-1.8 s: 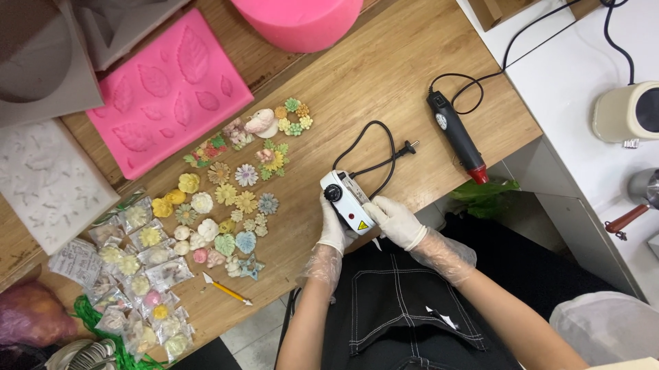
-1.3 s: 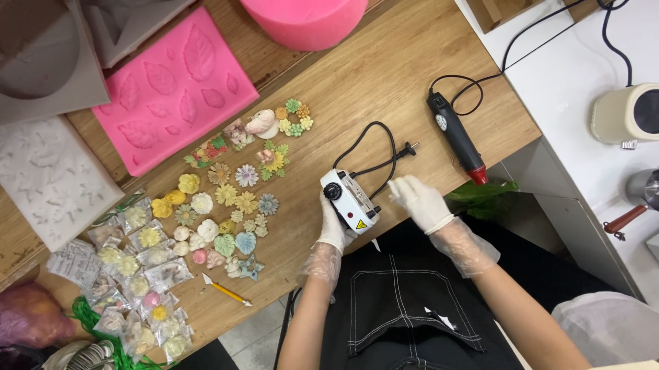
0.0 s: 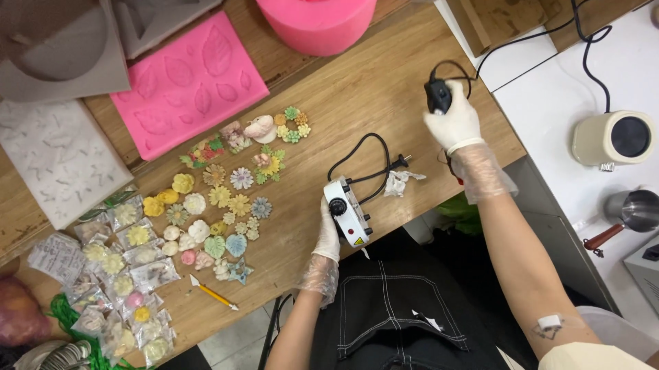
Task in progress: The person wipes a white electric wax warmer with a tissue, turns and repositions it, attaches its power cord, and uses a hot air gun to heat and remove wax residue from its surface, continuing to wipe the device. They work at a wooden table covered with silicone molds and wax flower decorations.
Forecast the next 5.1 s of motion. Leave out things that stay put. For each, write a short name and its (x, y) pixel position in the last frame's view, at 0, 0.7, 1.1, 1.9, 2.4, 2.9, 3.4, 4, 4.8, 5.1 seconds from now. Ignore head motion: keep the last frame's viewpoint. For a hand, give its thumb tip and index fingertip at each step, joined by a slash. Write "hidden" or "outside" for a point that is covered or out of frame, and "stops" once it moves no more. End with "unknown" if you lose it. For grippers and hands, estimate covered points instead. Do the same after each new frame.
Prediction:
black hot air gun with red nozzle: (447, 127) (370, 121) (366, 125) (360, 128) (359, 129) (360, 128) (362, 130) (365, 130) stops
right hand: (430, 112)/(441, 91) (393, 69)/(374, 64) (391, 84)/(361, 75) (377, 93)/(351, 85) (376, 91)/(350, 85) (378, 91)/(351, 86) (380, 88)/(353, 85) (385, 92)/(357, 87) (393, 94)/(363, 88) (392, 94)/(364, 87)

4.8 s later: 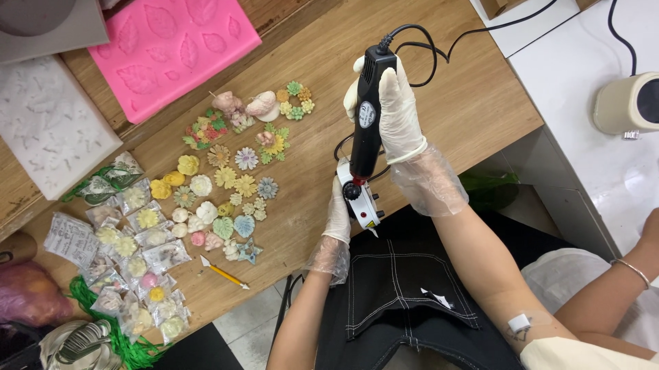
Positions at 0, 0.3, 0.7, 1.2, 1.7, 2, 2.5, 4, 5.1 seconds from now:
white electric wax warmer: (358, 197) (357, 198) (356, 196) (355, 194) (353, 192) (356, 191) (348, 191) (339, 178) (354, 192)
black hot air gun with red nozzle: (369, 114) (369, 114) (379, 117) (393, 127) (396, 128) (395, 135) (458, 110) (475, 140) (475, 140)
crumpled white tissue: hidden hidden hidden hidden hidden hidden (408, 158) (346, 169) (360, 173)
left hand: (335, 176)/(353, 178) (334, 176)/(355, 177) (330, 176)/(357, 178) (329, 176)/(353, 174) (326, 175)/(356, 175) (327, 175)/(354, 175) (318, 175)/(352, 181) (315, 172)/(351, 161) (329, 172)/(353, 173)
right hand: (394, 72)/(362, 67) (394, 72)/(363, 67) (408, 75)/(377, 69) (431, 89)/(396, 81) (433, 97)/(401, 87) (432, 101)/(398, 89) (432, 73)/(445, 66) (336, 182)/(347, 177) (353, 178)/(358, 177)

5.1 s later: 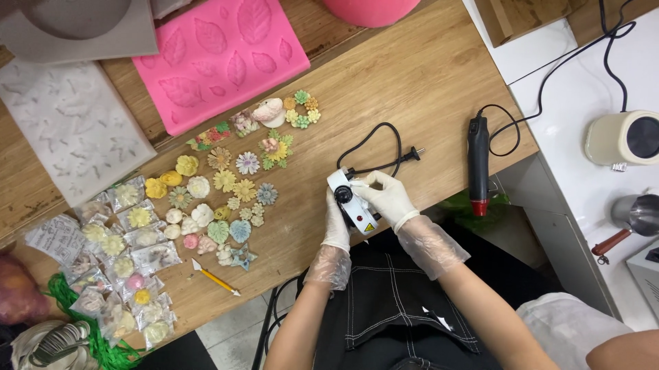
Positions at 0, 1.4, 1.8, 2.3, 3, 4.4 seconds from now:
white electric wax warmer: (352, 202) (350, 194) (344, 192) (343, 193) (342, 192) (353, 192)
crumpled white tissue: (361, 184) (373, 199) (378, 211) (368, 209) (357, 191) (375, 193)
right hand: (355, 189)/(359, 188) (379, 214)/(371, 201) (374, 209)/(370, 198) (370, 218)/(362, 205) (359, 207)/(349, 192) (371, 191)/(371, 198)

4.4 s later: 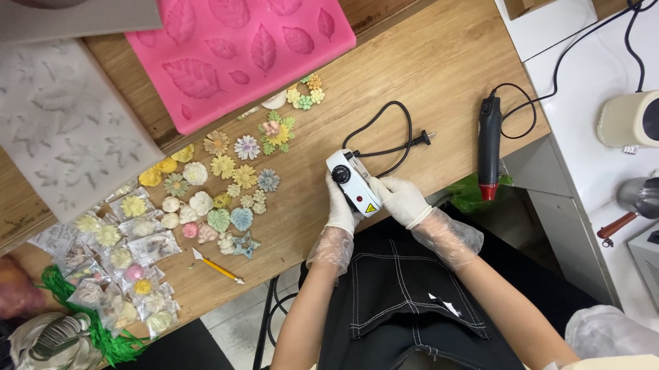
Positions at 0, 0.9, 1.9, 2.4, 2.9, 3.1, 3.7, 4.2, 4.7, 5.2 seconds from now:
white electric wax warmer: (353, 184) (352, 183) (353, 177) (360, 173) (358, 174) (360, 171) (376, 155) (381, 152) (391, 157) (377, 160)
crumpled white tissue: (376, 185) (375, 184) (386, 185) (371, 158) (379, 168) (386, 181) (391, 133) (402, 142) hidden hidden
left hand: (325, 166)/(355, 166) (381, 215)/(320, 178) (382, 203)/(335, 164) (388, 200)/(341, 160) (383, 202)/(343, 159) (373, 206)/(343, 152) (391, 194)/(360, 141) (385, 190)/(372, 124) (356, 168)/(389, 137) (361, 165)/(356, 168)
right hand: (372, 183)/(372, 190) (369, 177)/(367, 190) (387, 165)/(381, 178) (363, 166)/(368, 166) (373, 192)/(375, 186) (386, 171)/(388, 171) (383, 124)/(383, 127) (407, 127)/(403, 126) (391, 175)/(401, 131) (383, 178)/(401, 155)

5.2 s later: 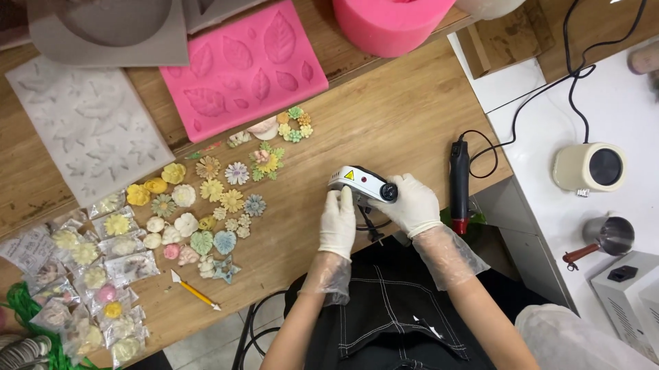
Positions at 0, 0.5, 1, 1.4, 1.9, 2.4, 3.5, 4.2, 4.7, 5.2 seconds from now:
crumpled white tissue: hidden hidden (409, 198) (376, 176) (379, 176) (375, 172) (383, 167) (377, 160) (356, 168) (390, 165)
left hand: (348, 190)/(343, 193) (343, 169)/(346, 173) (341, 173)/(342, 160) (342, 174)/(341, 160) (342, 175)/(340, 160) (343, 176)/(341, 161) (345, 176)/(345, 163) stops
right hand: (369, 203)/(386, 182) (368, 205)/(389, 185) (418, 179)/(408, 178) (370, 193)/(368, 184) (368, 195)/(372, 189) (363, 191)/(372, 185) (367, 194)/(370, 186) (358, 185)/(364, 177) (354, 176)/(362, 173) (373, 207)/(374, 200)

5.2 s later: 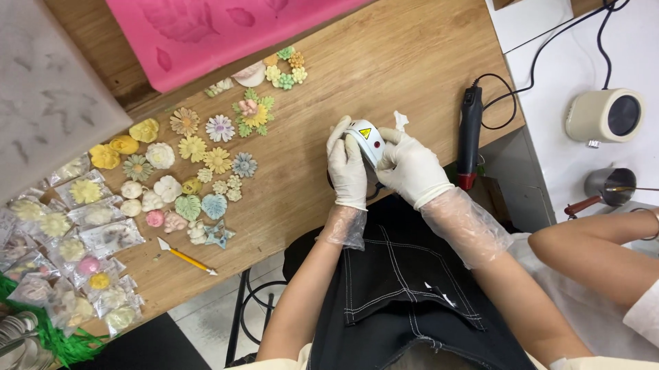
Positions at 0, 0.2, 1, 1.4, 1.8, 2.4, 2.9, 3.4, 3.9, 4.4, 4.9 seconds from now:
white electric wax warmer: (369, 148) (369, 149) (372, 151) (371, 152) (371, 161) (372, 159) (366, 155) (378, 137) (361, 139) (364, 138) (371, 142)
crumpled white tissue: (398, 125) (401, 134) (415, 141) (410, 153) (414, 176) (394, 145) (385, 124) (406, 132) (397, 133) (400, 138) (403, 140)
left hand: (349, 138)/(351, 125) (350, 137)/(353, 127) (352, 137)/(352, 125) (351, 139)/(349, 127) (346, 141)/(345, 128) (341, 153)/(346, 123) (355, 184)/(347, 135) (361, 145)/(379, 112) (386, 163)/(373, 164) (379, 166)/(373, 165) (377, 166)/(375, 140)
right hand: (379, 172)/(380, 165) (382, 175)/(382, 170) (381, 172)/(386, 171) (388, 189)/(393, 185) (414, 186)/(421, 172) (392, 179)/(390, 148) (389, 152)/(383, 133) (384, 158)/(395, 138) (384, 161)/(391, 138) (383, 173)/(391, 140) (375, 172)/(391, 143)

